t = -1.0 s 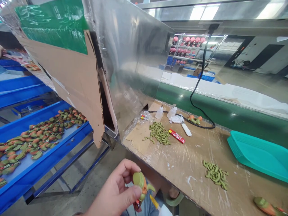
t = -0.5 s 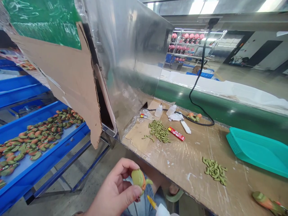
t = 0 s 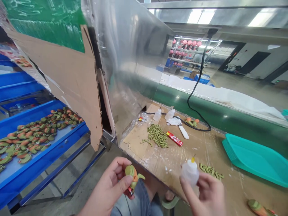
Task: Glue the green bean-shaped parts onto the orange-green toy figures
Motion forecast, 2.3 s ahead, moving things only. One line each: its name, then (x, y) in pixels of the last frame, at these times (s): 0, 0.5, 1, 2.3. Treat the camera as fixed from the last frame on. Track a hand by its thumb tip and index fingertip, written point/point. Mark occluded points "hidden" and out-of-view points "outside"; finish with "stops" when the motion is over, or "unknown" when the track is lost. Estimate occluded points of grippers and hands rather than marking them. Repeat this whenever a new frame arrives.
orange-green toy figure: (131, 179) (130, 177) (127, 180) (135, 194)
glue bottle with yellow nozzle: (190, 173) (189, 160) stops
left hand: (135, 173)/(132, 168) (132, 170)/(130, 166) (129, 174)/(127, 169) (136, 196)/(136, 187)
right hand: (180, 177)/(193, 172) (162, 155)/(160, 154) (155, 141)/(154, 141) (147, 140)/(145, 140)

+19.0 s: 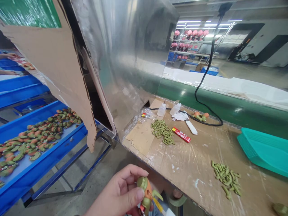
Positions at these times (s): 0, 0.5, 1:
orange-green toy figure: (145, 193) (142, 188) (139, 180)
left hand: (145, 188)/(146, 176) (143, 189)/(144, 172) (141, 175)/(141, 167)

